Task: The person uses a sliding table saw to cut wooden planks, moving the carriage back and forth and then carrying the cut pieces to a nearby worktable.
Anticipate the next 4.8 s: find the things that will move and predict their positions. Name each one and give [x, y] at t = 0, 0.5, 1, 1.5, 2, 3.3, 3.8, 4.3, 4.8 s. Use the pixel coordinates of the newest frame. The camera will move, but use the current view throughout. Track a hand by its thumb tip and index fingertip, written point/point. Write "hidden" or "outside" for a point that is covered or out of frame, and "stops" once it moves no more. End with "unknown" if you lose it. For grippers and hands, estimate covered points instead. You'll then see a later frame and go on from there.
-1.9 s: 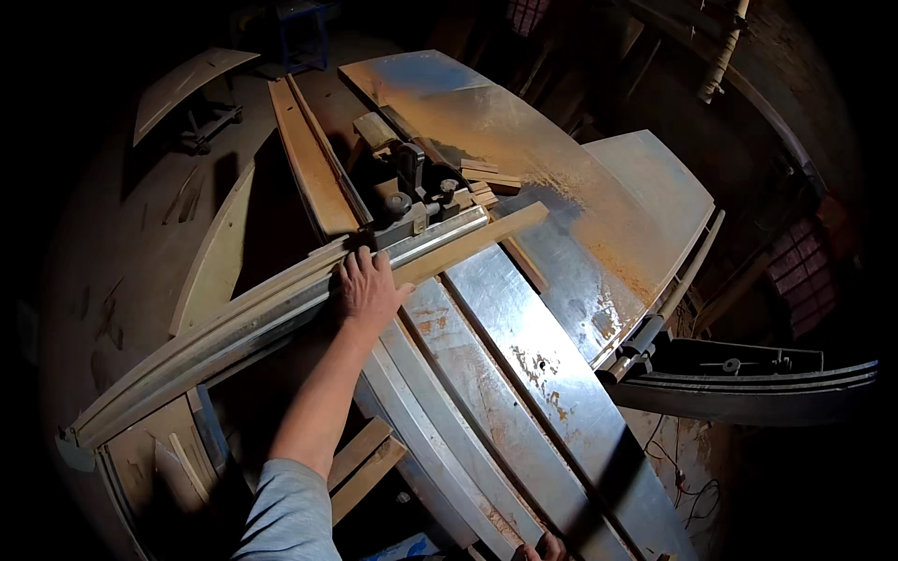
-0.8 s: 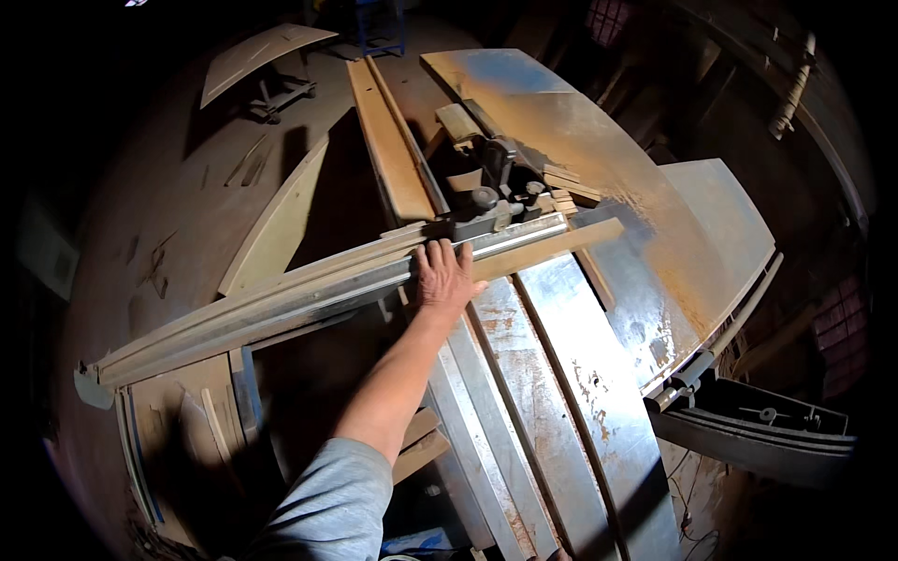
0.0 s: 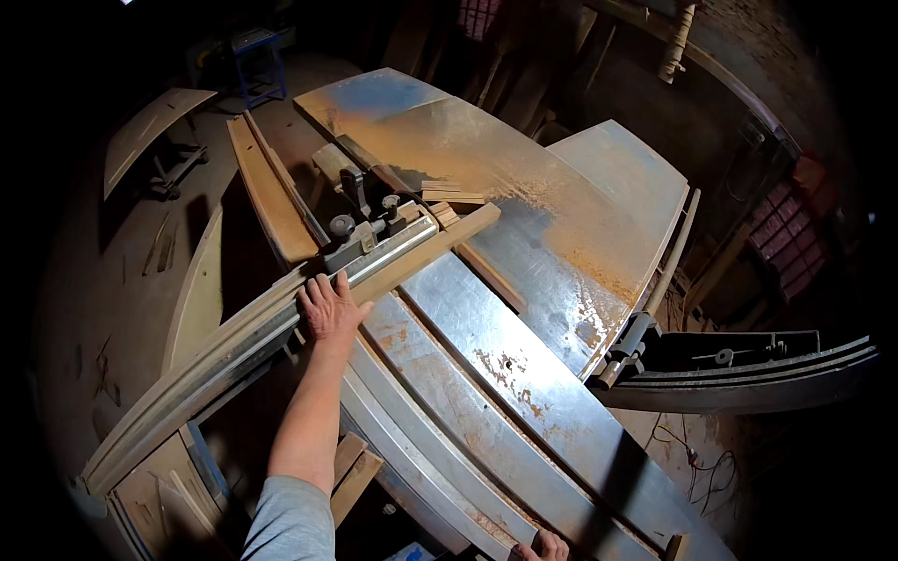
light wooden plank (first): [393, 272] [382, 277] [377, 286] [443, 415] outside hidden hidden hidden hidden
metal sliding saw carriage with crosscut fence: [491, 424] [495, 424] [503, 436] [554, 480] outside stops
left hand: [368, 307]/[338, 270] [361, 300]/[346, 275] [346, 313]/[340, 307] [388, 410]/[402, 423] outside/[581, 559] unknown
right hand: outside/[522, 545] outside/[519, 535] [501, 558]/[522, 533] [487, 554]/[507, 530] outside unknown

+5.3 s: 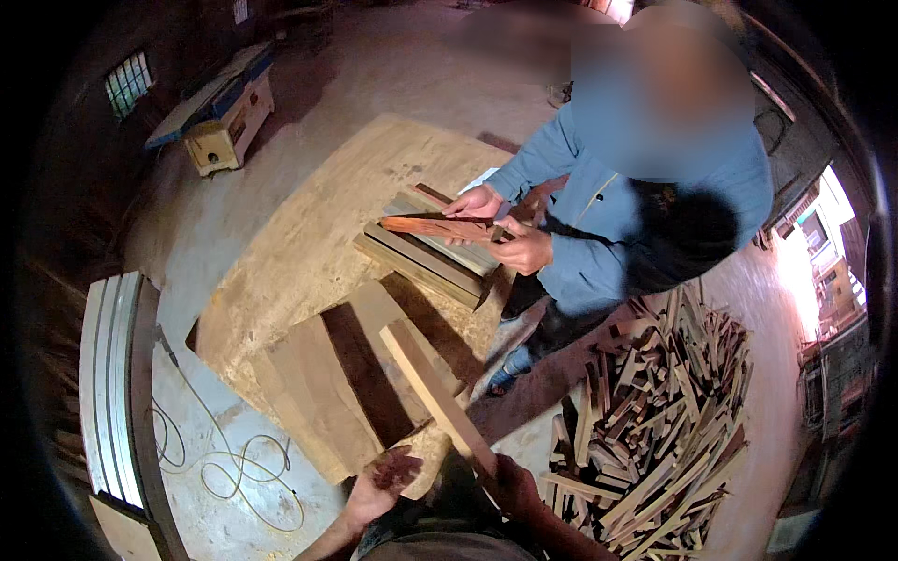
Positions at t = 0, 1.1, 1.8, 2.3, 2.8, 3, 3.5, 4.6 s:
light wooden plank (first): [442, 407] [438, 307] [408, 273] [408, 267] [406, 279] stops
left hand: [410, 477]/[409, 451] [370, 474]/[359, 460] [357, 477]/[346, 469] [354, 480]/[341, 472] [353, 476]/[341, 468] [354, 479]/[343, 471] [334, 487]/[341, 497] [315, 457]/[314, 451]
right hand: [478, 479]/[490, 462] [474, 364]/[483, 350] [437, 319]/[450, 305] [435, 320]/[446, 297] [463, 364]/[471, 342] [467, 369]/[475, 349] [456, 331]/[464, 316] [435, 395]/[451, 373]

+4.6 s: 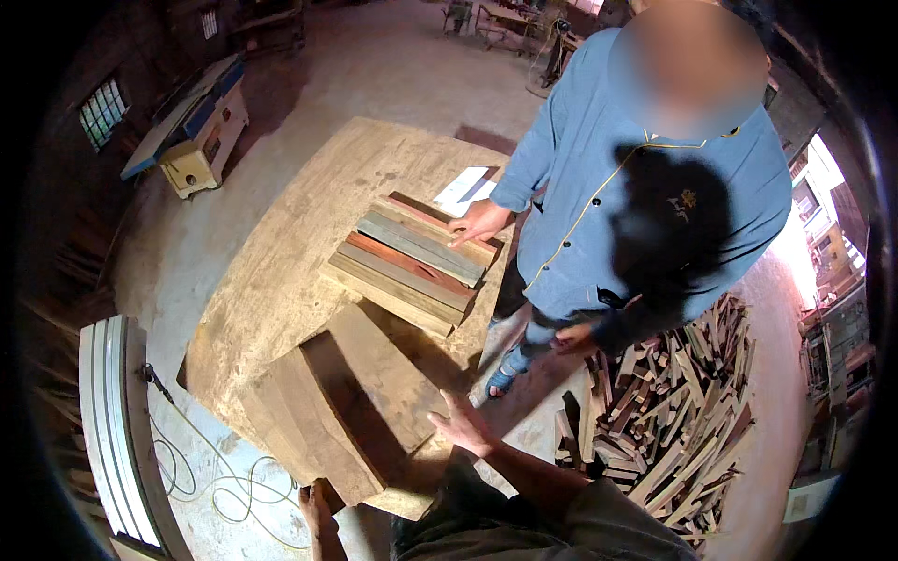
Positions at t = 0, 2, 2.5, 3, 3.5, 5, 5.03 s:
left hand: [316, 483]/[314, 477] [331, 557]/[333, 555] outside outside outside outside outside
right hand: [428, 415]/[442, 389] [493, 451]/[502, 431] [487, 478]/[490, 469] [498, 466]/[486, 473] [474, 499]/[479, 499] outside outside

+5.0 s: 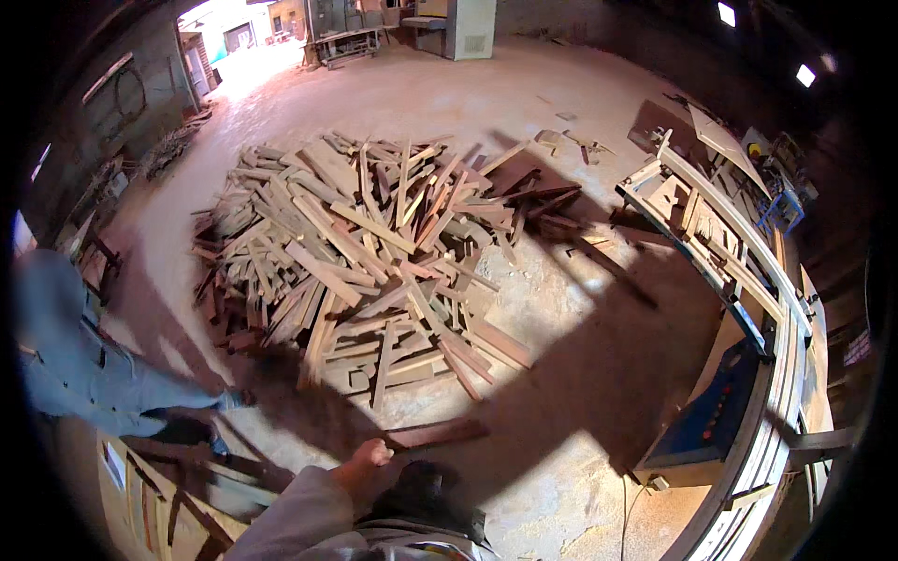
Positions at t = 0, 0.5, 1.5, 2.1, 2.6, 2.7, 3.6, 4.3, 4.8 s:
left hand: [390, 460]/[388, 454] [366, 367]/[351, 345] [377, 486]/[375, 483] [385, 513]/[384, 512] [399, 501]/[396, 501] [399, 500]/[396, 501] [396, 491]/[391, 493] [402, 495]/[397, 497] [417, 494]/[412, 497]
right hand: [544, 553]/[536, 554] [581, 498]/[588, 489] [577, 180]/[567, 149] [493, 416]/[485, 390] [480, 420]/[472, 400] [479, 421]/[472, 401] [478, 427]/[476, 416] [484, 432]/[484, 426] [489, 432]/[490, 430]

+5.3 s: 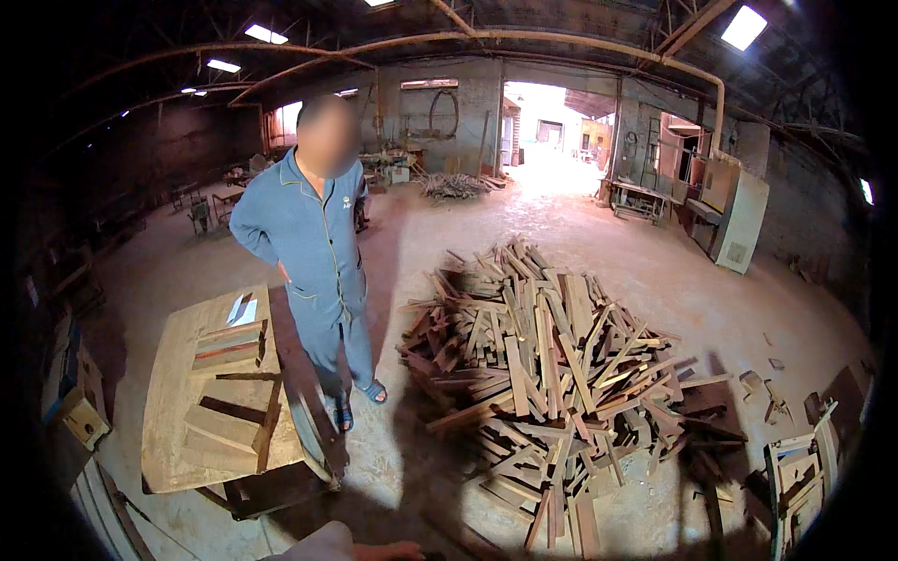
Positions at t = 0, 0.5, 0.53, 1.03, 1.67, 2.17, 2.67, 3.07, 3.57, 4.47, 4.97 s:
left hand: [423, 560]/outside outside outside outside [457, 550]/[457, 543] outside [422, 542]/[426, 536] [508, 555]/[507, 551] outside unknown
right hand: [530, 560]/outside outside outside outside outside outside outside outside unknown

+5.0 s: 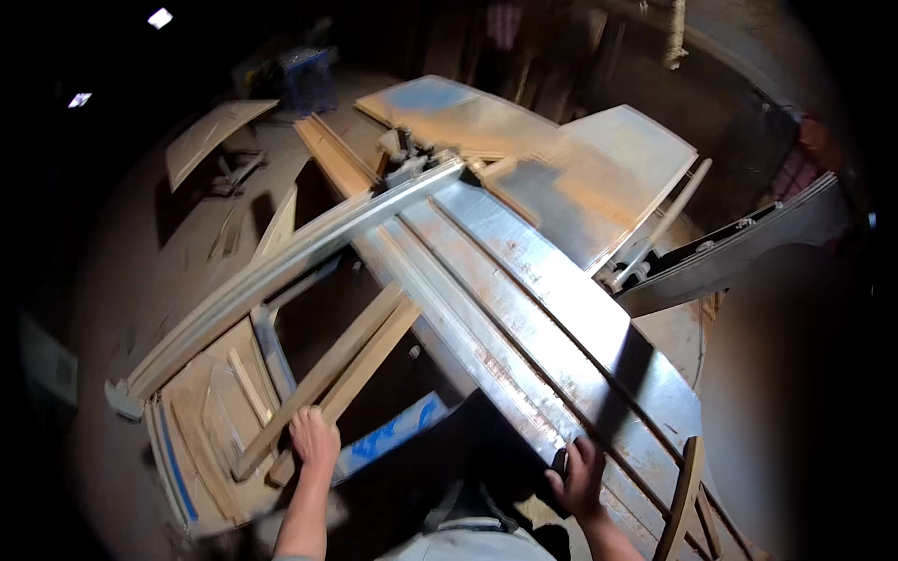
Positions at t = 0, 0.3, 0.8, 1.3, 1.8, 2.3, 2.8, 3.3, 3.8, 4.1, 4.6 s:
light wooden plank (second): [345, 388] [350, 386] [358, 300] [415, 258] [429, 253] [430, 250] [421, 234] [416, 227] [414, 231] [415, 226] [411, 222]
metal sliding saw carriage with crosscut fence: [533, 337] [533, 337] [533, 337] [533, 337] [533, 337] [533, 337] [533, 337] [533, 337] [533, 337] [516, 330] [515, 332]
left hand: [326, 422]/[317, 412] [337, 427]/[319, 402] [325, 330]/[318, 311] [406, 278]/[399, 258] [419, 270]/[408, 257] [420, 249]/[419, 254] [422, 243]/[414, 234] [448, 231]/[448, 218] [419, 237]/[415, 225] [422, 234]/[415, 219] [419, 229]/[413, 211]
right hand: [549, 475]/[570, 448] [531, 442]/[549, 408] [511, 435]/[529, 399] [514, 440]/[534, 410] [509, 443]/[529, 414] [504, 443]/[522, 416] [505, 444]/[524, 417] [510, 447]/[533, 413] stops

